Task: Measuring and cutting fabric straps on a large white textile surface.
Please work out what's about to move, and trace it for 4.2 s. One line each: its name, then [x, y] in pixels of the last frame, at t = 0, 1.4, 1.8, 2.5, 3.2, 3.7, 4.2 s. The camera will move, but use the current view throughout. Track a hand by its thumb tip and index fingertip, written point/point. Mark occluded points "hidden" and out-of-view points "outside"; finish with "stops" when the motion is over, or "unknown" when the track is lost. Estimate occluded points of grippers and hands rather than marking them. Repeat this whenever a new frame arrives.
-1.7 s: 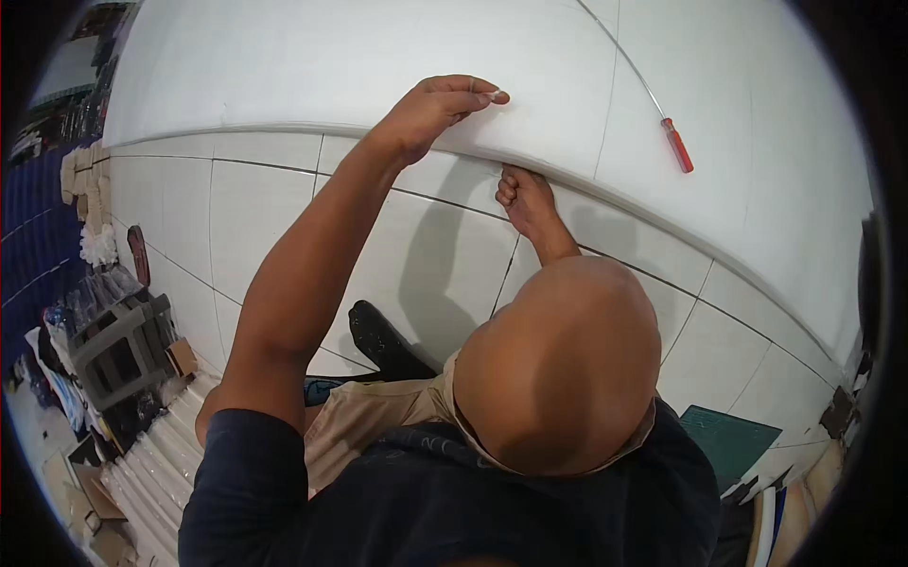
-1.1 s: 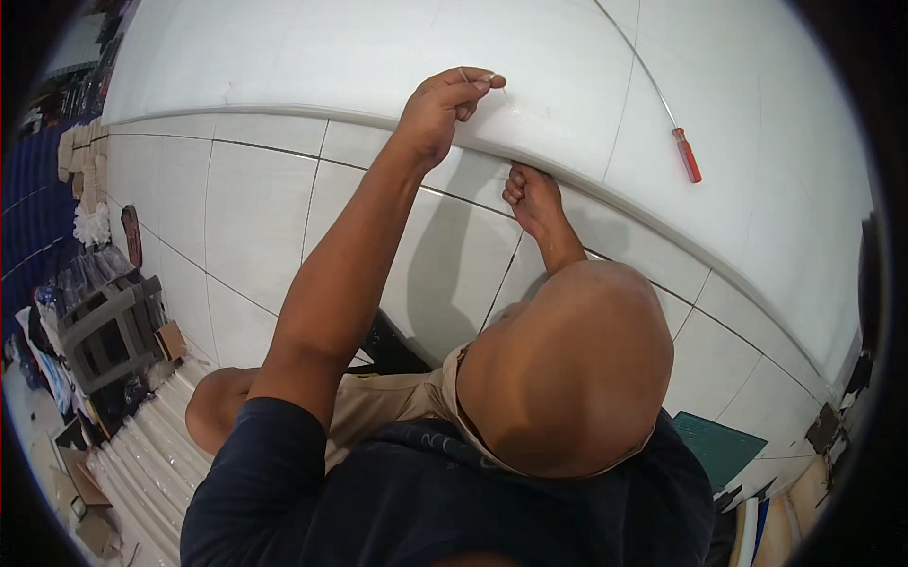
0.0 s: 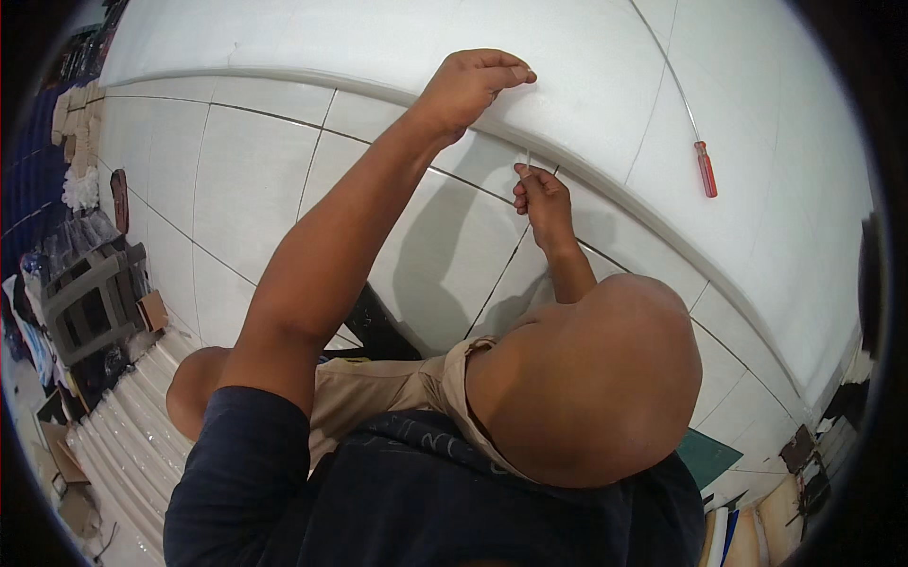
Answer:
thin white plastic string: [528, 156] [536, 71] [538, 47] [587, 21] [479, 128] [538, 99] [548, 100]
left hand: [528, 74]/[531, 76] [534, 75]/[528, 70] [531, 48]/[534, 25] outside [342, 171]/[320, 183] [548, 103]/[518, 74] [522, 110]/[512, 118]
right hand: [525, 168]/[514, 170] [543, 90]/[547, 90] [550, 86]/[556, 86] [635, 73]/[618, 70] [581, 116]/[584, 112] [573, 103]/[574, 99] [586, 93]/[588, 94]

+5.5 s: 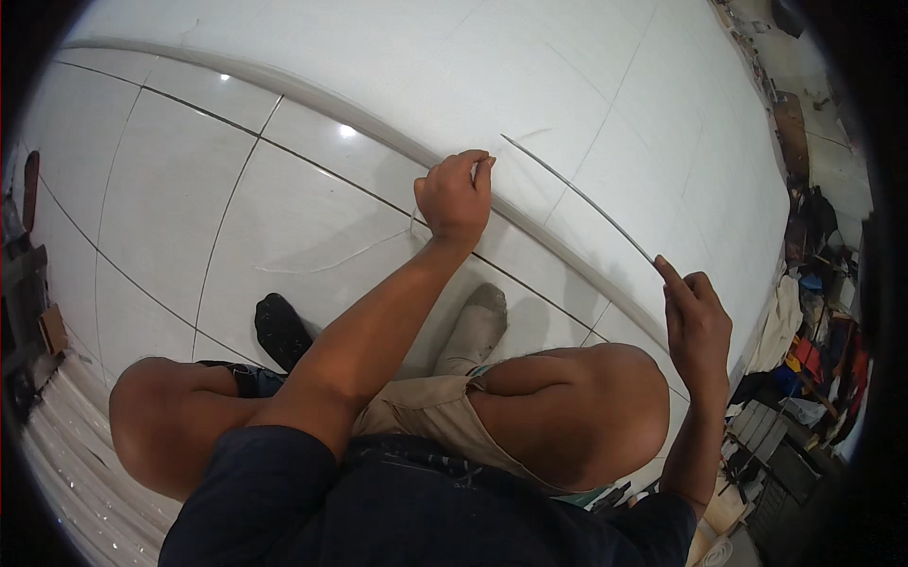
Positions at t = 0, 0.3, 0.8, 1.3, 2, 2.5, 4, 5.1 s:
long red-handled needle tool: [610, 221] [609, 231] [602, 226] [602, 221] [564, 143] [552, 138] [631, 168] [673, 184]
thin white plastic string: [414, 227] [416, 224] [416, 221] [415, 218] [469, 215] [474, 213] [467, 176] [467, 144]
left hand: [488, 162]/[480, 161] [488, 156]/[481, 160] [488, 159]/[480, 161] [490, 159]/[481, 162] [458, 129]/[415, 153] [481, 134]/[428, 144] [458, 150]/[475, 149] [490, 143]/[489, 119]
right hand: [675, 297]/[664, 261] [672, 305]/[660, 269] [667, 298]/[657, 261] [673, 293]/[658, 255] [606, 126]/[601, 128] [587, 129]/[585, 130] [629, 216]/[638, 199] [444, 210]/[438, 211]

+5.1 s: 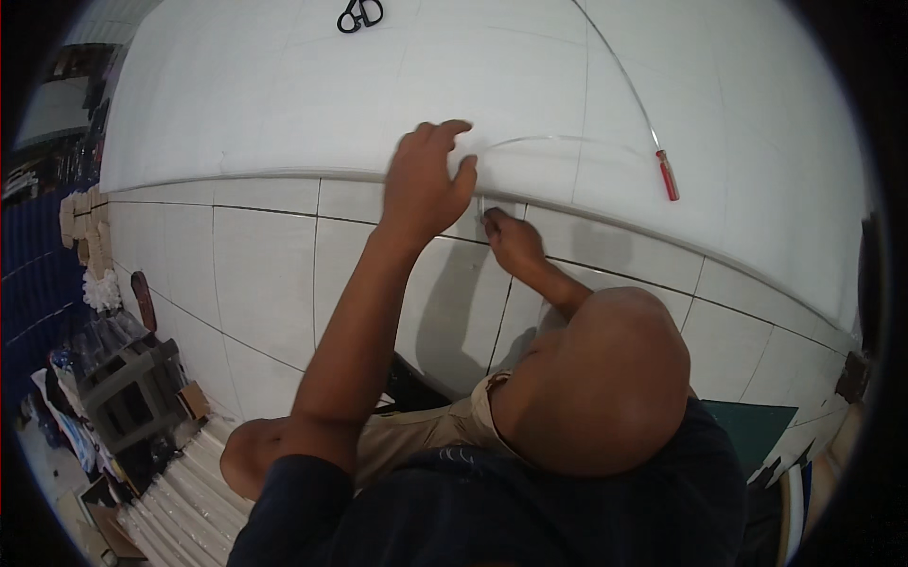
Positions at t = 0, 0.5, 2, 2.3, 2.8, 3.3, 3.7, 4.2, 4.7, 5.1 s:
thin white plastic string: [485, 153] [487, 141] [484, 166] [498, 168] [488, 164] [486, 161] [489, 179] [488, 161] [480, 163] [489, 164]
left hand: [468, 153]/[458, 132] [483, 163]/[482, 163] [476, 165]/[474, 170] [484, 168]/[484, 172] [471, 163]/[469, 171] [472, 172]/[459, 180] [466, 162]/[463, 173] [484, 165]/[485, 167] [474, 166]/[467, 163] [478, 162]/[479, 164]
right hand: [490, 222]/[488, 224] [499, 250]/[502, 249] [488, 186]/[488, 170] [488, 185]/[503, 158] [613, 117]/[633, 99] [507, 155]/[521, 155] [506, 201]/[517, 199] [493, 159]/[491, 153] [487, 168]/[485, 164] [493, 169]/[496, 156]

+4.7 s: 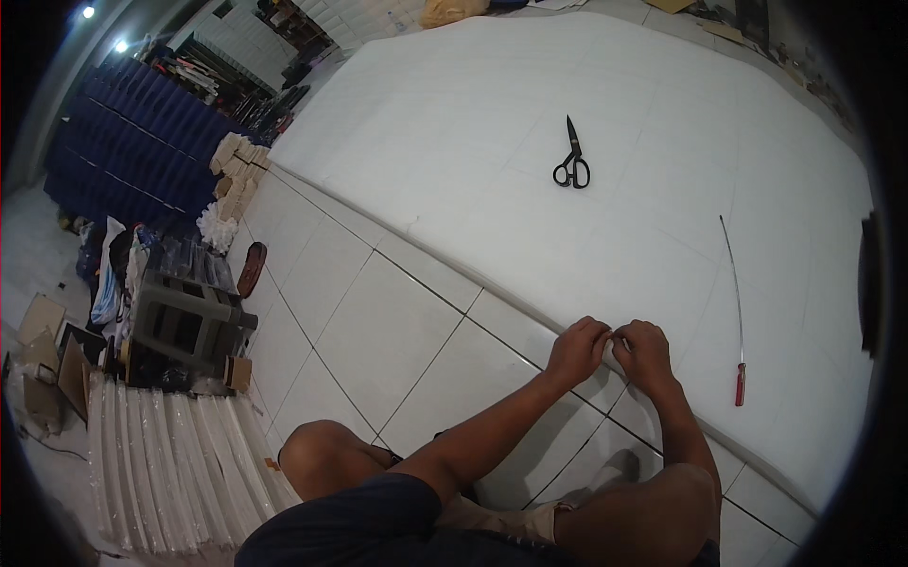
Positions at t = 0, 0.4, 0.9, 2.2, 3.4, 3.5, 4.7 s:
black tailor's scissors: [573, 155] [573, 155] [573, 155] [573, 155] [573, 155] [573, 155] [720, 282]
left hand: [610, 335]/[605, 330] [614, 333]/[612, 335] [607, 324]/[607, 328] [592, 328]/[583, 329] [575, 226]/[564, 216] [579, 217]/[567, 206] [619, 316]/[615, 320]
right hand: [618, 340]/[618, 337] [623, 343]/[629, 334] [625, 333]/[630, 334] [625, 363]/[633, 359] [736, 368]/[755, 364] [735, 369]/[753, 365] outside

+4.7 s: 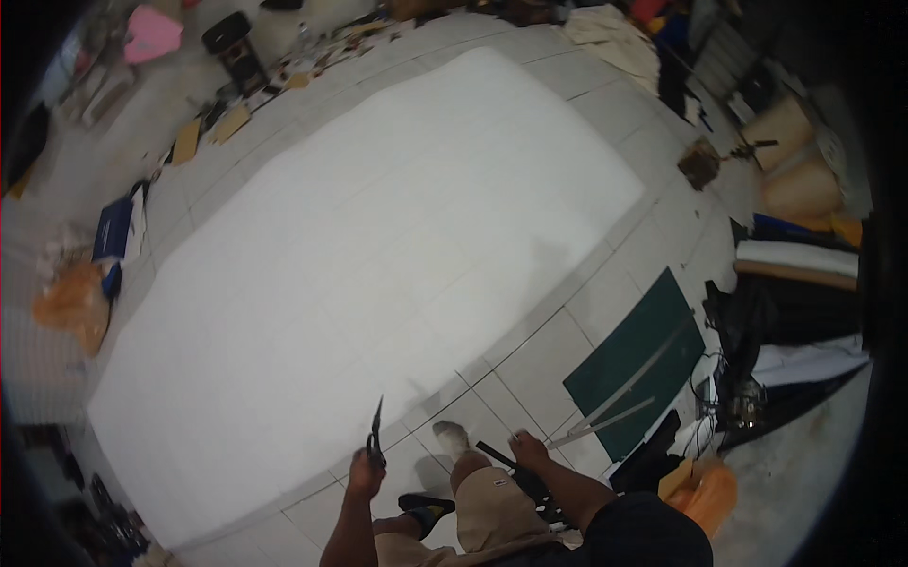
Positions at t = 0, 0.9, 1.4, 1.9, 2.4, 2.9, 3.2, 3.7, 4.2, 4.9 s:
long red-handled needle tool: [497, 414] [606, 479] [666, 447] [708, 418] [762, 332] [776, 188] [739, 141] [715, 109] [687, 90] [696, 115]
black tailor's scissors: [376, 431] [394, 406] [554, 330] [665, 249] [750, 219] [761, 195] [741, 157] [718, 116] [692, 100] [703, 133]
left hand: [373, 457]/[374, 458] [372, 411]/[373, 417] [534, 330]/[533, 340] [649, 258]/[646, 264] [739, 231]/[732, 227] [757, 216]/[748, 213] [744, 176]/[729, 172] [721, 136]/[706, 129] [702, 115]/[693, 118] [705, 133]/[702, 143]
right hand: [507, 440]/[515, 437] [573, 516]/[571, 521] [634, 496]/[634, 498] [681, 441]/[677, 444] [745, 352]/[737, 362] [768, 219]/[769, 226] [733, 176]/[735, 178] [712, 134]/[711, 134] [693, 114]/[687, 110] [705, 136]/[693, 127]

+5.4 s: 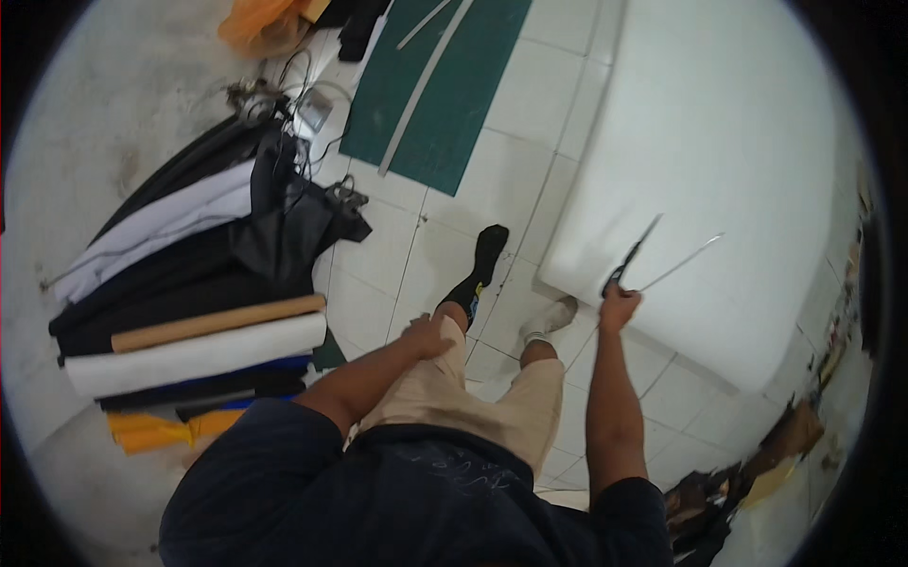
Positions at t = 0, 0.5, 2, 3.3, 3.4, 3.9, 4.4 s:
long red-handled needle tool: [670, 272] [656, 248] [659, 273] stops
gray fabric strip: [345, 194] [345, 194] [345, 194] [353, 193] [356, 195] [334, 167] [495, 172]
right hand: [612, 280]/[623, 293] [623, 265]/[628, 272] [635, 223]/[634, 235] [474, 262]/[484, 261] [475, 267]/[486, 263] [476, 218]/[482, 207] [486, 193]/[496, 165]

